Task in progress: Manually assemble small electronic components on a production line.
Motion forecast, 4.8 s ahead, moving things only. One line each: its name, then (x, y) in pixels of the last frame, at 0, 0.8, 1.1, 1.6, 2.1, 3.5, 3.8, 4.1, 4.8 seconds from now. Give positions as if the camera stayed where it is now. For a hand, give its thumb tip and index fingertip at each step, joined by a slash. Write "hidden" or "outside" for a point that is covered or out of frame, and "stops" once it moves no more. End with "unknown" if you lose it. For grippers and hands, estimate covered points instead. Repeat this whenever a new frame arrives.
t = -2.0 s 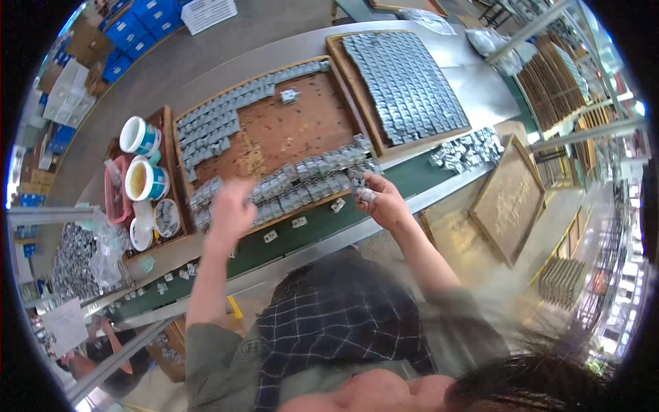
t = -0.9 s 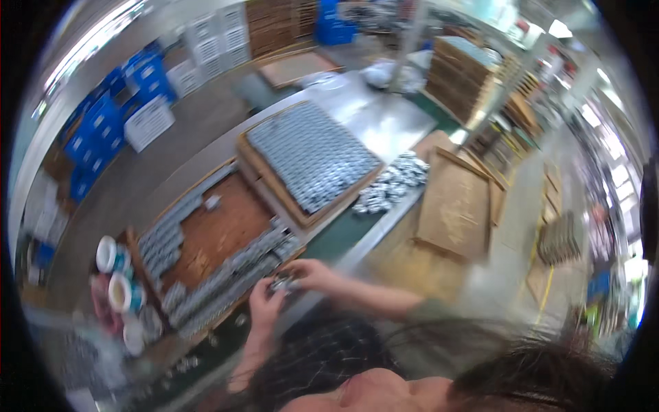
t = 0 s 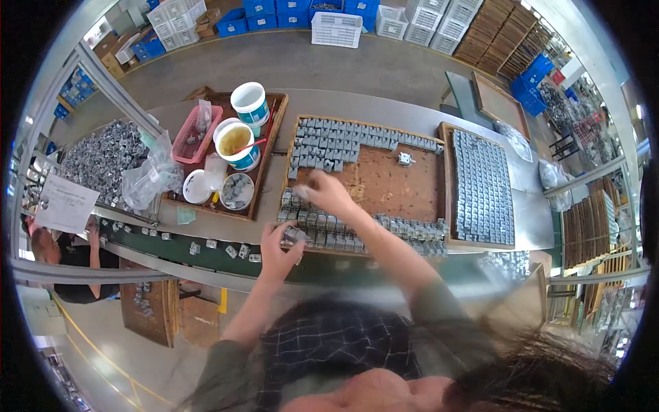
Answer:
grey plastic housing: (295, 237) (329, 192) (338, 203) (338, 203) (338, 203) hidden hidden hidden hidden
small metal switch mechanism: (289, 240) (322, 190) hidden hidden hidden hidden hidden hidden hidden
grey plastic housing: hidden (401, 221) (431, 265) (429, 282) (423, 276) (337, 188) (332, 197) stops
small metal switch mechanism: hidden (379, 265) (379, 265) (378, 268) (407, 277) (332, 185) hidden hidden hidden
grey plastic housing: hidden hidden hidden hidden hidden (355, 173) (401, 229) (416, 263) (410, 274)
small metal switch mechanism: hidden hidden hidden hidden hidden (369, 265) (369, 265) (377, 268) (395, 273)
left hand: (304, 244)/(295, 224) (324, 198)/(326, 184) (333, 216)/(340, 201) (374, 273)/(381, 263) (406, 279)/(407, 269) (334, 190)/(330, 175) (330, 205)/(335, 191) (371, 281)/(377, 266) (396, 274)/(395, 263)
right hand: (301, 194)/(311, 187) (400, 223)/(401, 215) (428, 267)/(427, 257) (426, 283)/(422, 274) (416, 282)/(413, 273) (352, 176)/(353, 168) (400, 230)/(399, 223) (417, 263)/(415, 254) (410, 277)/(405, 266)

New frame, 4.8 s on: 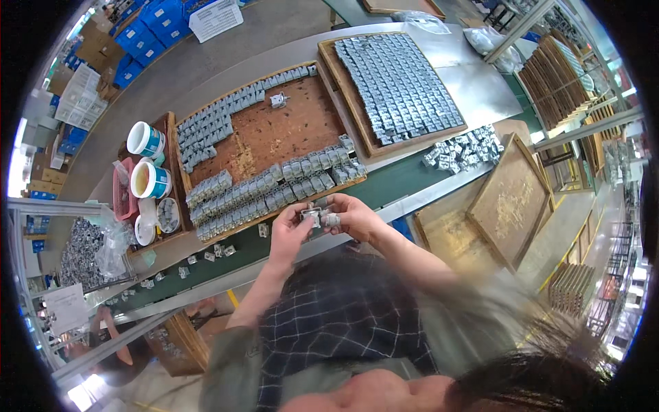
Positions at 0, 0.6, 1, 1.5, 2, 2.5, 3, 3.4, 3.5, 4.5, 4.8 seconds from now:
grey plastic housing: (324, 211) (275, 220) (216, 223) (213, 181) (223, 178) (232, 175) (232, 175) (232, 175) (232, 175) hidden hidden
small metal switch mechanism: (311, 217) (275, 213) (216, 229) (213, 181) hidden hidden hidden hidden hidden hidden hidden
grey plastic housing: hidden hidden hidden (226, 143) (299, 189) (312, 207) (310, 206) (278, 220) (270, 221) (215, 181) (240, 166)
small metal switch mechanism: hidden hidden (277, 227) (277, 227) (277, 227) (287, 223) (301, 218) (279, 213) (271, 213) (216, 184) hidden
grey plastic housing: hidden hidden hidden hidden hidden hidden hidden hidden hidden (230, 146) (294, 179)
left hand: (309, 218)/(307, 207) (289, 230)/(263, 193) (227, 225)/(212, 206) (218, 185)/(212, 171) (245, 189)/(246, 170) (288, 233)/(290, 219) (296, 221)/(295, 209) (292, 229)/(268, 194) (286, 231)/(260, 193) (224, 187)/(218, 172) (243, 169)/(242, 156)
right hand: (325, 215)/(320, 205) (283, 214)/(275, 216) (218, 194)/(228, 188) (231, 152)/(234, 138) (304, 187)/(299, 175) (316, 206)/(310, 198) (311, 216)/(308, 205) (289, 211)/(281, 212) (280, 214)/(272, 216) (230, 150)/(233, 142) (296, 175)/(295, 166)

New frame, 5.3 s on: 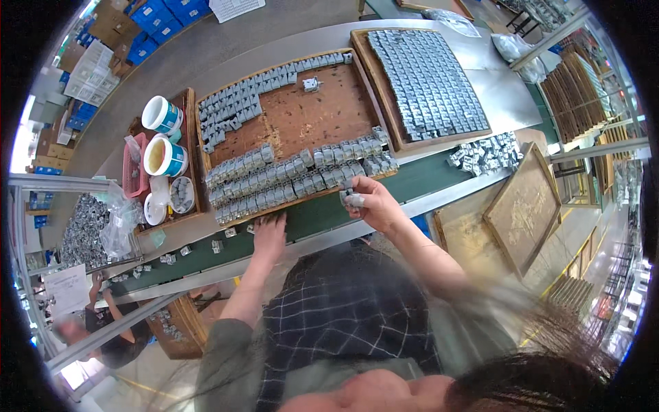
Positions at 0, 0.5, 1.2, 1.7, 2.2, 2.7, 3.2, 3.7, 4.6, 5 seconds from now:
grey plastic housing: (348, 197) (338, 207) (294, 207) (231, 182) (276, 143) (276, 151) stops
small metal switch mechanism: (294, 217) (321, 207) (293, 200) (228, 184) hidden hidden hidden hidden hidden hidden
grey plastic housing: hidden hidden hidden (271, 101) (323, 141) (346, 192) (351, 205) (381, 205) (351, 196) (353, 185)
small metal switch mechanism: hidden hidden hidden (282, 219) (282, 219) (282, 219) (316, 218) (368, 213) (346, 193) (351, 185)
left hand: (286, 233)/(288, 219) (317, 210)/(314, 197) (305, 217)/(284, 179) (240, 185)/(235, 169) (280, 147)/(279, 134) (297, 238)/(295, 220) (318, 221)/(317, 202) (369, 220)/(366, 205) (357, 210)/(341, 161) (359, 196)/(346, 161)
right hand: (350, 197)/(345, 187) (338, 206)/(330, 198) (299, 201)/(292, 203) (263, 110)/(278, 100) (323, 140)/(321, 131) (350, 188)/(345, 179) (355, 204)/(347, 197) (382, 218)/(375, 199) (360, 187)/(343, 188) (370, 182)/(350, 187)

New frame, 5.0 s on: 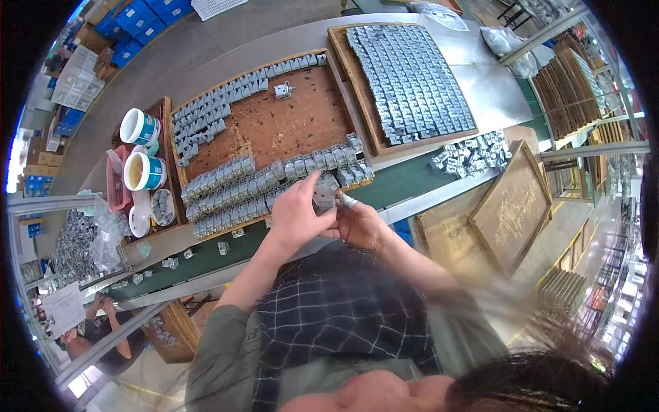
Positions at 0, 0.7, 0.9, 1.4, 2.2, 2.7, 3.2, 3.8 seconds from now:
grey plastic housing: (325, 199) (303, 212) (281, 207) (278, 225) (270, 236) (266, 236) (260, 236) (265, 227)
small metal switch mechanism: (323, 198) (298, 208) (283, 205) (279, 220) (270, 232) (265, 230) (258, 232) hidden
left hand: (331, 210)/(317, 174) (315, 226)/(306, 185) (278, 218)/(291, 183) (274, 241)/(286, 193) (287, 251)/(271, 210) (275, 255)/(271, 206) (275, 253)/(269, 209) (272, 243)/(263, 199)
right hand: (343, 194)/(323, 199) (326, 233)/(312, 215) (322, 235)/(316, 233) (320, 237)/(313, 230) (303, 235)/(300, 232) (294, 236)/(287, 226) (316, 220)/(314, 216) (391, 240)/(391, 229)

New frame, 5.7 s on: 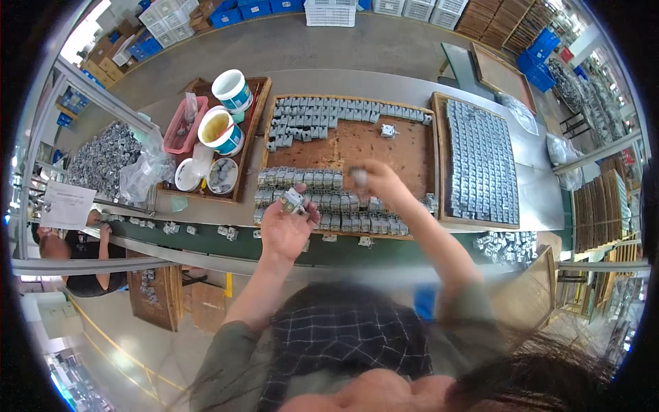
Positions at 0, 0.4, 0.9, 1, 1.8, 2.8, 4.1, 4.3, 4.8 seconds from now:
grey plastic housing: (295, 201) (288, 197) (309, 203) (313, 204) (339, 222) (347, 239) (352, 216) (351, 182) (342, 173)
small metal switch mechanism: (293, 200) (287, 196) (307, 201) (312, 203) (342, 220) (348, 238) (355, 215) (352, 179) (342, 171)
left hand: (279, 201)/(301, 188) (272, 194)/(299, 185) (305, 207)/(313, 188) (313, 210)/(317, 190) (336, 229)/(346, 205) (346, 253)/(354, 223) (352, 228)/(358, 200) (356, 195)/(359, 173) (339, 173)/(342, 162)
right hand: (355, 178)/(351, 174) (315, 139)/(324, 126) (329, 204)/(327, 190) (331, 206)/(329, 194) (383, 235)/(381, 226) (384, 243)/(381, 239) (412, 323)/(412, 312) (405, 322)/(406, 317) (418, 309)/(416, 299)

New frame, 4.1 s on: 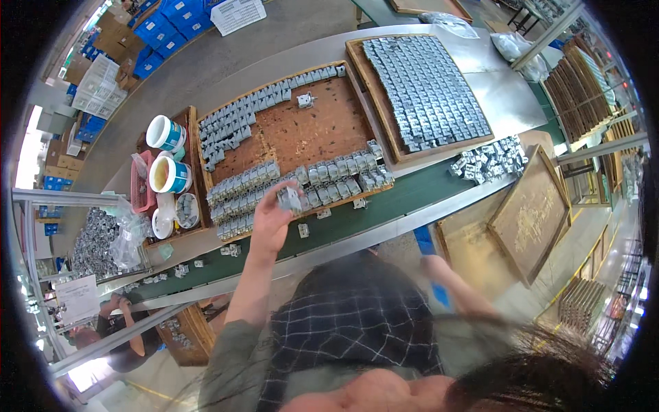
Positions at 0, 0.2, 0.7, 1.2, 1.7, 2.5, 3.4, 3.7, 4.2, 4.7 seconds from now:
grey plastic housing: (289, 200) (282, 166) (284, 159) (282, 166) (282, 166) (282, 166) hidden hidden hidden hidden
small metal switch mechanism: (289, 198) (280, 164) (282, 158) hidden hidden hidden hidden hidden hidden hidden
grey plastic housing: hidden hidden hidden hidden hidden hidden (296, 91) (299, 97) (409, 152) (442, 209)
left hand: (289, 212)/(290, 182) (291, 177)/(285, 155) (278, 161)/(280, 150) (333, 208)/(340, 194) (369, 228)/(374, 214) (324, 233)/(322, 219) (302, 246)/(303, 238) (298, 241)/(297, 230) (367, 235)/(369, 211) (399, 202)/(397, 200)
right hand: (424, 275)/(420, 263) (416, 276)/(416, 270) (421, 259)/(416, 250) (415, 221)/(386, 219) (406, 214)/(376, 219) (364, 214)/(335, 219) (287, 101)/(294, 89) (299, 99)/(304, 88) (410, 157)/(407, 148) (439, 209)/(433, 201)

